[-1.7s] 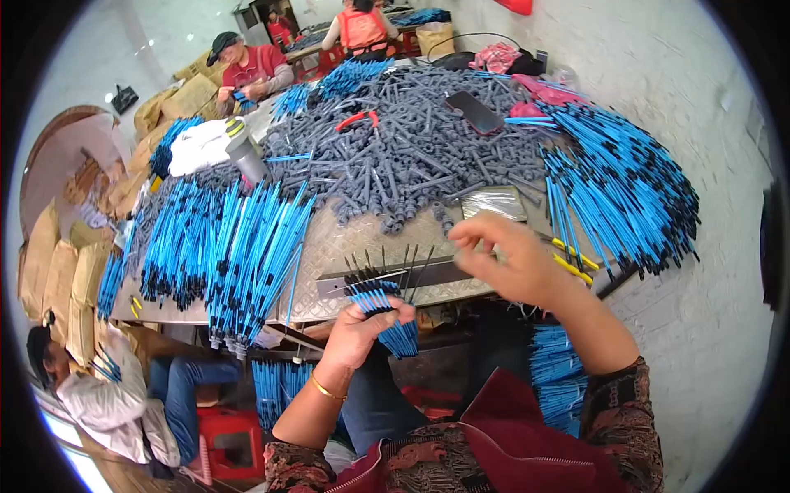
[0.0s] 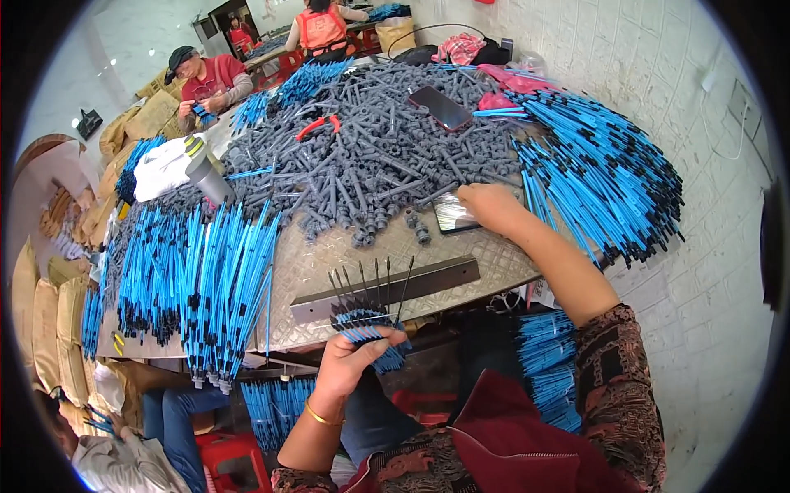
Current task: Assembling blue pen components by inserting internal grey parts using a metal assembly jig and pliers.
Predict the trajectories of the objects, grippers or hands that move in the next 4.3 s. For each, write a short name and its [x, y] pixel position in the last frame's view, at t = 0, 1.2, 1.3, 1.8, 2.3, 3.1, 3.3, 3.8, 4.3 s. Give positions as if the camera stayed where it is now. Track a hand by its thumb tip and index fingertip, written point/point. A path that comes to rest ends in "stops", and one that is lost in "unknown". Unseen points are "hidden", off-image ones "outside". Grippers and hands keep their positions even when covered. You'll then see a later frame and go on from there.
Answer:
thin metal wire: hidden [388, 309] [389, 308] [387, 331] [371, 339] [368, 342] [366, 342] stops
right hand: [470, 202]/[468, 199] [411, 312]/[403, 306] [411, 312]/[404, 306] [404, 318]/[403, 311] [393, 323]/[381, 313] [389, 326]/[370, 313] [384, 325]/[366, 312] [385, 330]/[369, 315] [382, 333]/[363, 317]

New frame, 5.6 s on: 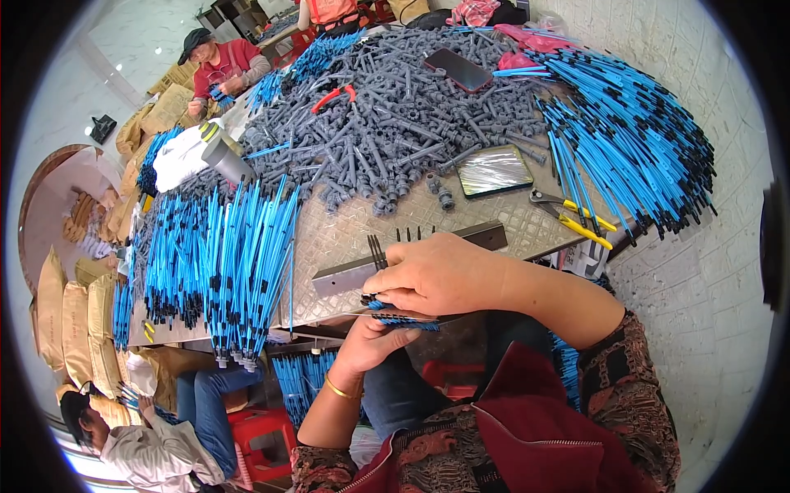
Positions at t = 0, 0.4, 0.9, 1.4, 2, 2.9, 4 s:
thin metal wire: [360, 317] [365, 318] [384, 319] hidden hidden hidden hidden
right hand: [391, 301]/[372, 290] [393, 304]/[376, 296] [391, 312]/[383, 302] [359, 301]/[359, 291] [379, 260]/[374, 249] [490, 167]/[496, 165] [466, 232]/[455, 226]

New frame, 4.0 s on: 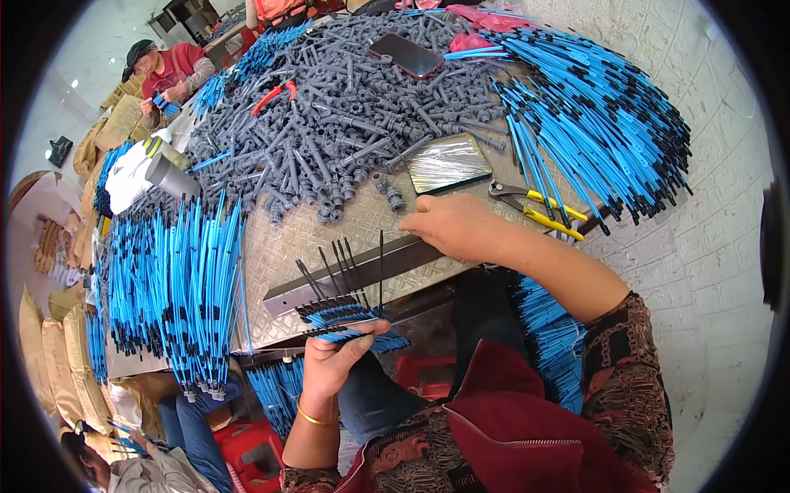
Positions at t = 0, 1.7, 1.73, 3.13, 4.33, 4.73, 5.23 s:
bundle of blue rods with black tips: [346, 319] [336, 321] [335, 321] [342, 333] [422, 415] [386, 385] [377, 368]
thin metal wire: hidden hidden hidden hidden [404, 406] [384, 345] [343, 332]
left hand: [369, 341]/[372, 326] [355, 344]/[360, 330] [355, 344]/[360, 330] [329, 350]/[337, 334] [415, 455]/[415, 447] [388, 395]/[387, 383] [322, 363]/[320, 356]
right hand: [421, 235]/[409, 229] [343, 247]/[342, 243] [342, 247]/[341, 244] [348, 275]/[344, 265] [449, 426]/[422, 412] [384, 407]/[378, 381] [364, 378]/[362, 372]

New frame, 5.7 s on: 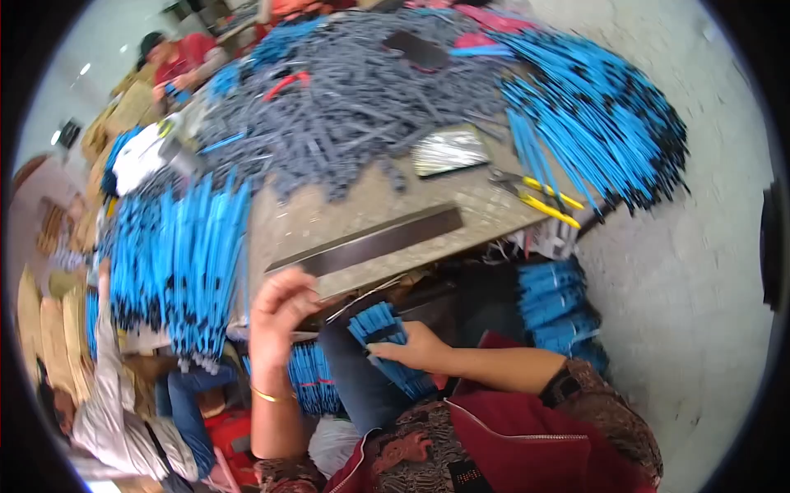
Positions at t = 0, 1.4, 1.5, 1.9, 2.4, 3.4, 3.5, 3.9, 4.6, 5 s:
bundle of blue rods with black tips: [390, 345] hidden hidden [368, 342] [362, 348] [392, 340] [385, 342] [359, 352] stops
short grey plastic hub: [397, 181] [302, 319] [303, 318] [303, 314] [296, 316] [338, 303] [329, 304] [302, 316] [302, 326] [306, 326]
thin metal wire: [364, 297] [331, 305] [330, 305] [335, 300] [333, 302] [366, 295] [358, 295] [338, 304] stops
left hand: [303, 287]/[305, 275] [284, 315]/[293, 300] [284, 315]/[294, 299] [284, 314]/[296, 299] [296, 323]/[298, 303] [332, 326]/[323, 303] [325, 330]/[315, 307] [308, 333]/[296, 314] [311, 340]/[301, 321] [315, 343]/[302, 315]

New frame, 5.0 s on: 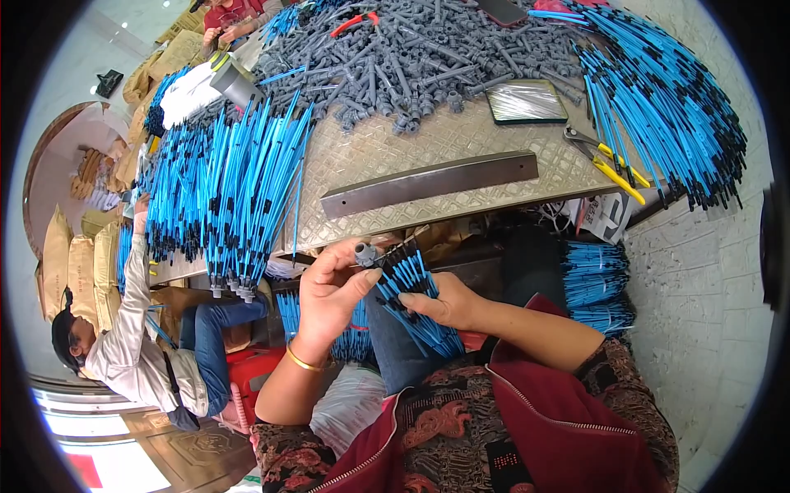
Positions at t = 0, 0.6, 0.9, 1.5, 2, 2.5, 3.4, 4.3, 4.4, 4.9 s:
bundle of blue rods with black tips: [413, 297] [412, 300] [412, 304] [412, 304] [414, 301] [418, 302] [431, 310] stops
short grey plastic hub: [367, 255] [366, 263] [365, 270] [364, 266] [366, 266] [369, 265] [381, 270] [373, 270] stops
thin metal wire: [401, 242] [399, 246] [400, 248] [400, 243] [399, 240] [393, 250] [399, 250] [388, 262] [389, 260] [392, 256]
left hand: [373, 275]/[365, 242] [374, 281]/[368, 244] [371, 291]/[369, 257] [371, 290]/[370, 264] unknown
right hand: [403, 299]/[401, 298] [408, 293]/[407, 310] [406, 301]/[406, 313] [401, 302]/[402, 307] [411, 295]/[412, 273] [412, 298]/[412, 285] [422, 297]/[421, 304] [421, 289]/[434, 299] stops

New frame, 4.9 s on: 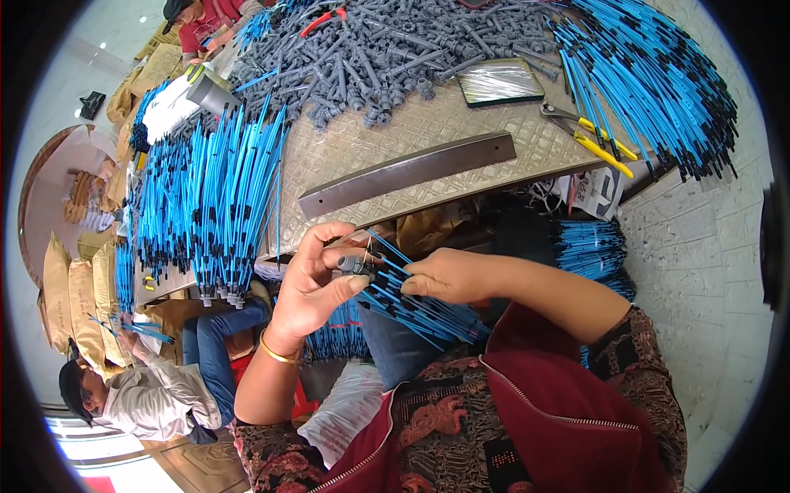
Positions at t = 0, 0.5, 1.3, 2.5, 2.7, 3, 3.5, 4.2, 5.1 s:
bundle of blue rods with black tips: [413, 302] [416, 305] [404, 304] [380, 338] [378, 332] [394, 325] [423, 315] [437, 308] [435, 317]
short grey plastic hub: [351, 265] [353, 269] [341, 271] [307, 333] [303, 337] [376, 320] [409, 305] [418, 291] [420, 305]
yellow-handled pliers: [590, 136] [590, 136] [590, 136] [590, 136] [590, 136] [590, 136] [590, 136] [582, 128] [488, 278]
thin metal wire: [368, 251] [369, 257] hidden hidden hidden hidden [423, 298] hidden [442, 300]
left hand: [362, 281]/[351, 229] [369, 274]/[375, 258] [344, 273]/[368, 258] [322, 319]/[320, 321] [322, 320]/[316, 324] [397, 308]/[383, 308] [429, 299]/[416, 298] [443, 287]/[432, 289] [444, 304]/[431, 298]
right hand: [402, 287]/[418, 291] [400, 300]/[411, 292] [398, 292]/[404, 284] [396, 303]/[394, 294] [399, 307]/[394, 291] [398, 313]/[388, 292] [424, 296]/[426, 285] [596, 147]/[605, 137] [527, 292]/[505, 278]

